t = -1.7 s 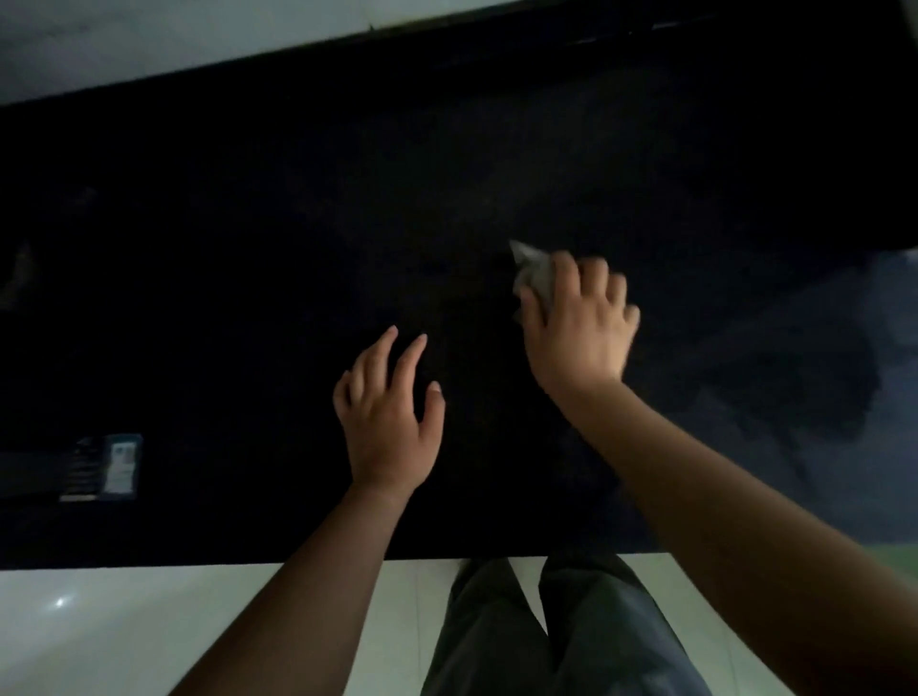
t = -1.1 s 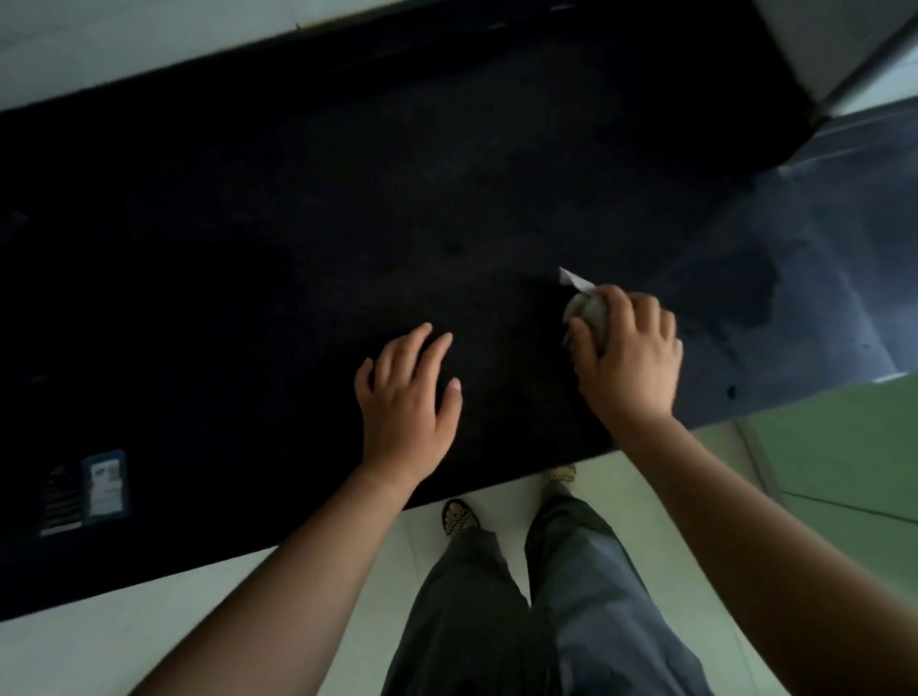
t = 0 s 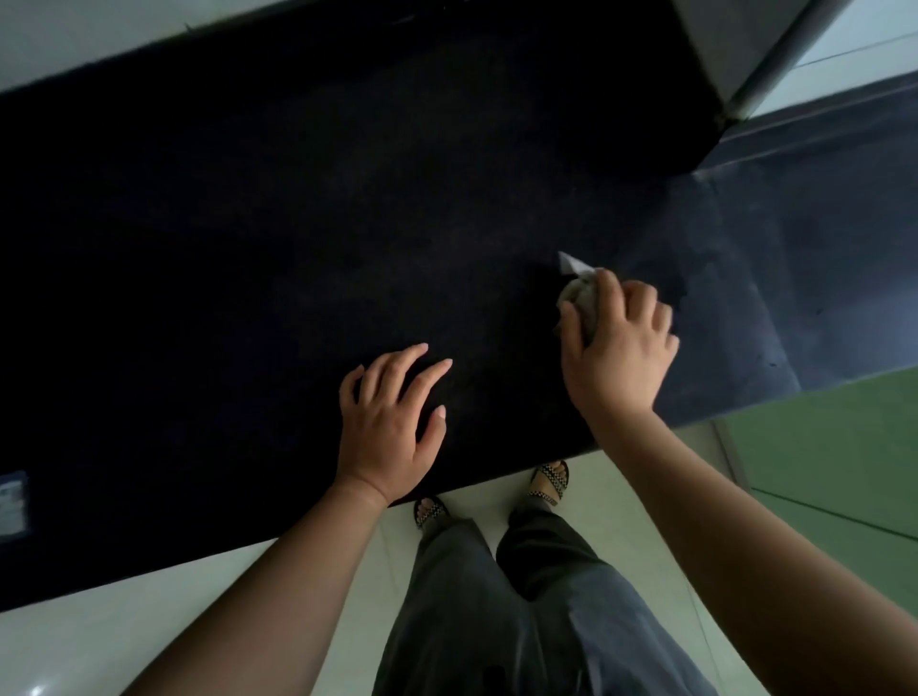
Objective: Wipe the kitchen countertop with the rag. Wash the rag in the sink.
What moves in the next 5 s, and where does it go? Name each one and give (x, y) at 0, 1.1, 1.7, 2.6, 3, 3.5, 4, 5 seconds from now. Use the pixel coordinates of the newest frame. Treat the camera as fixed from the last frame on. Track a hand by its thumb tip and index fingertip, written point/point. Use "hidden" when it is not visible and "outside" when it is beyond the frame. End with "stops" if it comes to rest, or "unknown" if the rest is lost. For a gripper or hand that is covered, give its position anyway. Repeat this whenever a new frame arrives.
gray cleaning rag: (578, 294) outside outside outside outside outside outside outside
left hand: (438, 407)/(442, 362) (478, 599)/(497, 545) outside outside outside outside outside outside
right hand: (569, 304)/(604, 275) outside outside outside outside outside outside outside

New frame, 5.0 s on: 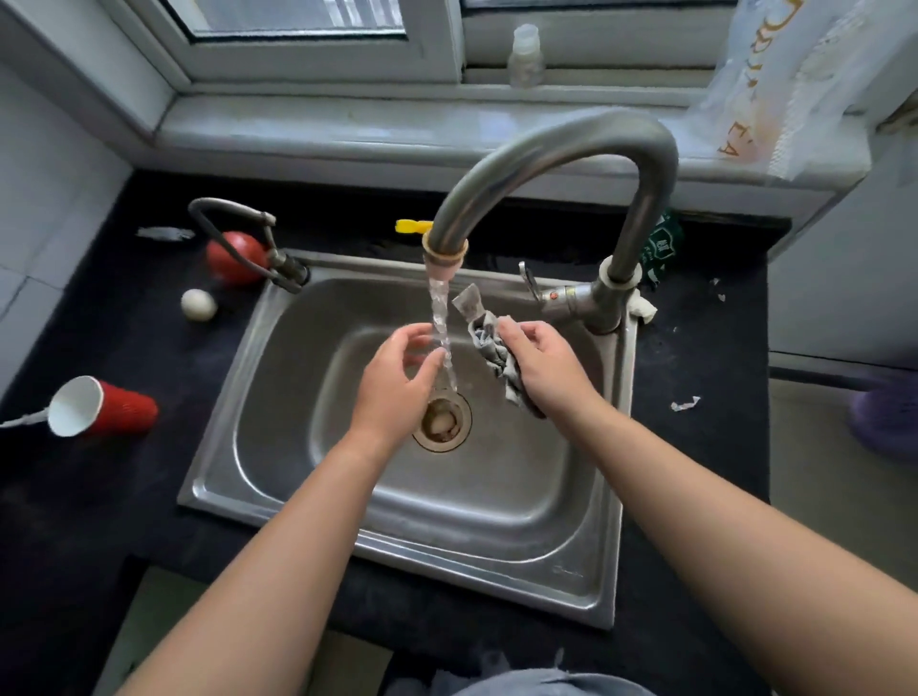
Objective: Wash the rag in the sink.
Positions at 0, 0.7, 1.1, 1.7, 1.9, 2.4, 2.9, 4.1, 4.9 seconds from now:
gray cleaning rag: (495, 349) (462, 330) (462, 371) (449, 394) (448, 407) (460, 379) (434, 355) (459, 367) (451, 362)
left hand: (442, 350)/(436, 329) (446, 322)/(438, 323) (446, 343)/(441, 351) (416, 323)/(421, 330) (401, 329)/(407, 336) (433, 365)/(418, 381) (420, 332)/(440, 353) (425, 316)/(428, 309) (429, 326)/(429, 324)
right hand: (501, 314)/(497, 330) (469, 334)/(465, 324) (485, 341)/(471, 347) (479, 336)/(482, 361) (487, 374)/(487, 379) (478, 370)/(484, 371) (429, 321)/(428, 346) (477, 336)/(478, 313) (471, 323)/(475, 325)

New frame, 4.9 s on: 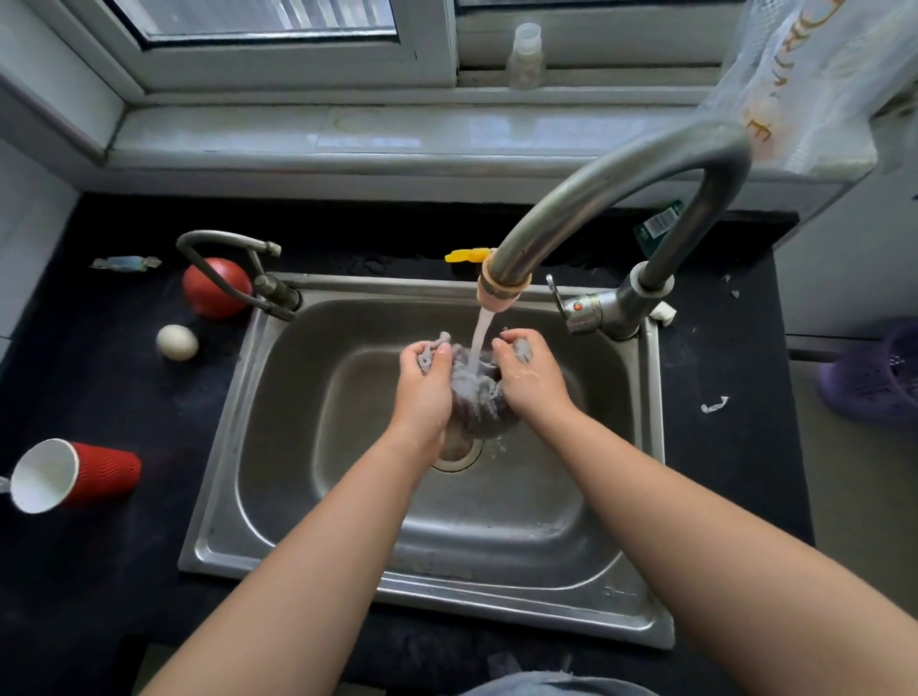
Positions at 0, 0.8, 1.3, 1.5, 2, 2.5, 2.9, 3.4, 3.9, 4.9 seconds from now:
gray cleaning rag: (476, 385) (473, 358) (498, 341) (503, 386) (499, 428) (504, 478) (498, 472) (527, 422) (543, 472) (477, 473)
metal faucet lever handle: (558, 299) (558, 299) (577, 272) (571, 290) stops
left hand: (450, 349)/(450, 346) (459, 382)/(456, 357) (475, 377)/(471, 322) (480, 393)/(496, 339) (472, 431)/(490, 401) (480, 420)/(507, 455) (472, 413)/(476, 421) (497, 351)/(518, 367) (497, 428)/(533, 440) (466, 421)/(461, 420)
right hand: (493, 342)/(495, 342) (485, 339)/(490, 315) (538, 319)/(539, 272) (519, 367)/(501, 378) (508, 389)/(519, 398) (495, 453)/(511, 454) (484, 430)/(484, 434) (499, 421)/(537, 354) (537, 482)/(544, 462) (466, 421)/(474, 434)

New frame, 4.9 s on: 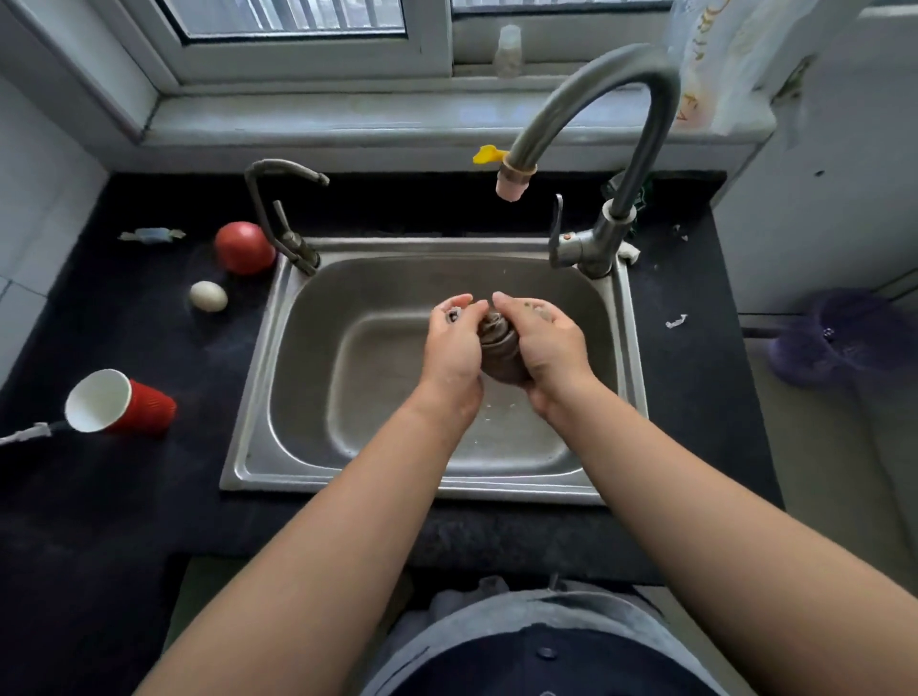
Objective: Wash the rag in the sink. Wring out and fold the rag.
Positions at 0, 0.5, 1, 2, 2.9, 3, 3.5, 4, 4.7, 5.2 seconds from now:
gray cleaning rag: (498, 344) (462, 391) (465, 363) (461, 395) (499, 393) (517, 392) (560, 390) (569, 397) (589, 408) (596, 402)
left hand: (486, 306)/(483, 302) (461, 331)/(464, 364) (466, 365)/(456, 351) (449, 327)/(455, 355) (492, 354)/(496, 363) (521, 356)/(519, 358) (558, 398)/(544, 359) (551, 377)/(540, 401) (539, 395)/(516, 405) (547, 363)/(538, 370)
right hand: (488, 299)/(495, 309) (458, 349)/(460, 376) (486, 369)/(468, 367) (488, 333)/(459, 374) (493, 339)/(478, 365) (512, 356)/(501, 369) (569, 366)/(556, 364) (643, 284)/(644, 309) (691, 327)/(695, 352) (798, 220)/(804, 242)

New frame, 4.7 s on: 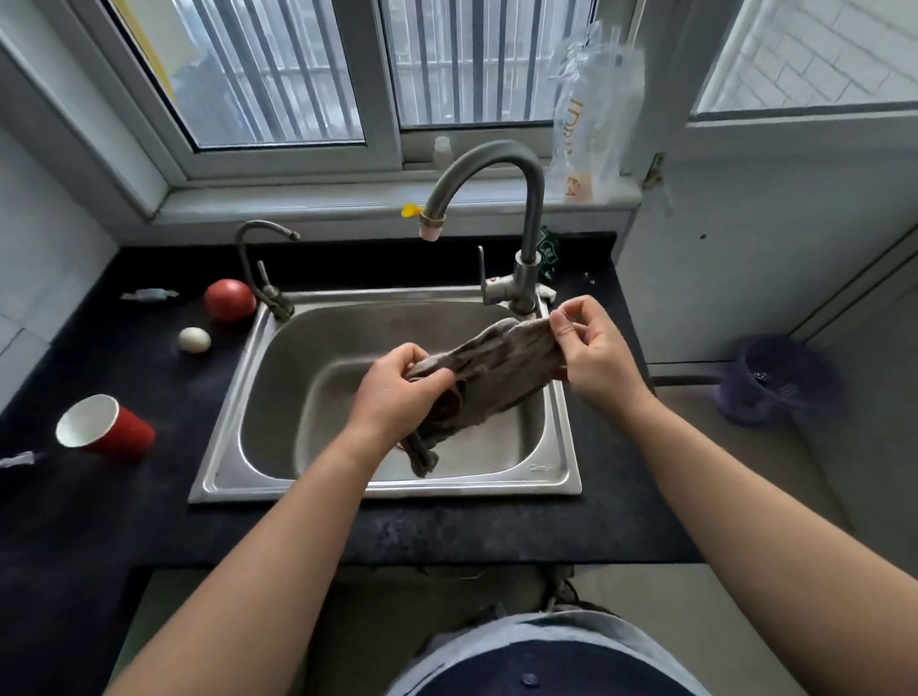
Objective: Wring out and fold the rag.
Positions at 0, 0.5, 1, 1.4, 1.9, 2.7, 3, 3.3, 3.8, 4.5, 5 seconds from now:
gray cleaning rag: (485, 376) (479, 360) (518, 357) (563, 365) (587, 433) (571, 382) (513, 380) (505, 389) (518, 387) (604, 435) (617, 425)
left hand: (449, 371)/(433, 381) (444, 335)/(438, 340) (430, 353)/(438, 351) (477, 290)/(485, 298) (509, 435)/(502, 422) (518, 346)/(504, 355) (468, 335)/(443, 348) (440, 365)/(417, 376) (452, 418)/(436, 399) (540, 401)/(522, 379) (531, 440)/(529, 441)
right hand: (548, 310)/(550, 325) (584, 228)/(583, 238) (625, 212)/(626, 212) (714, 233)/(705, 250) (629, 434)/(660, 405) (633, 367)/(643, 348) (614, 343)/(617, 322) (599, 362)/(594, 342) (625, 329)/(642, 337) (674, 393)/(683, 381) (695, 424)/(699, 428)

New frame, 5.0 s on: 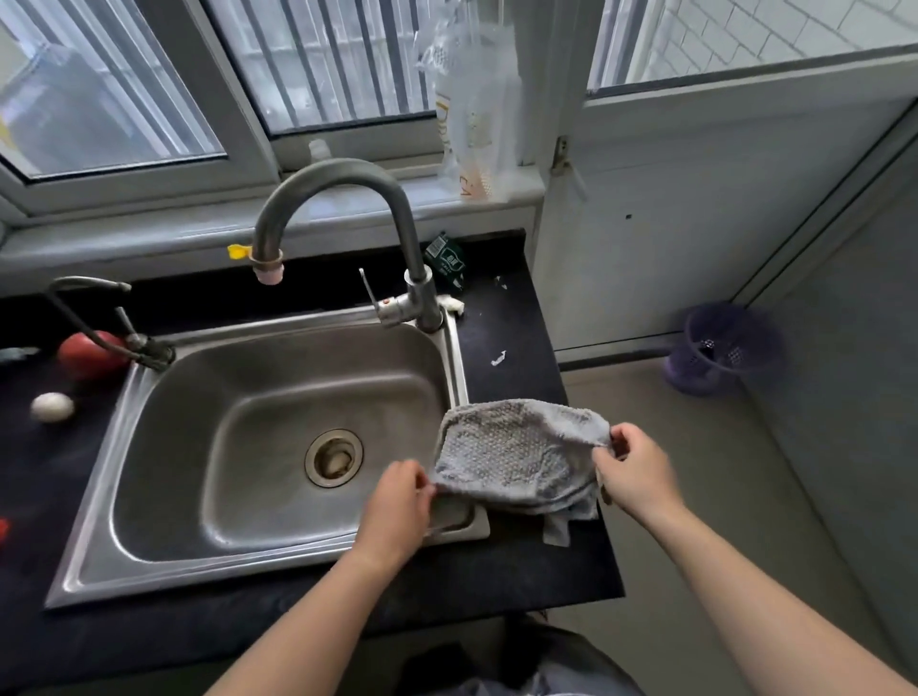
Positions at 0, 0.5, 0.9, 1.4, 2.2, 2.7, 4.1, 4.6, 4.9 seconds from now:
gray cleaning rag: (519, 459) (510, 461) (502, 418) (453, 402) (459, 431) (452, 466) (520, 375) (520, 434) (526, 437)
left hand: (431, 485)/(425, 489) (464, 423)/(449, 415) (441, 399)/(434, 397) (371, 401)/(370, 383) (343, 437)/(339, 430) (430, 396)/(429, 417) (457, 387)/(475, 377) (462, 421)/(472, 406) (490, 448)/(492, 419)
right hand: (600, 449)/(604, 453) (534, 418)/(558, 407) (561, 389)/(565, 388) (552, 302)/(547, 299) (588, 396)/(606, 412) (466, 407)/(464, 427) (570, 392)/(571, 386) (556, 419)/(553, 411) (543, 436)/(573, 411)

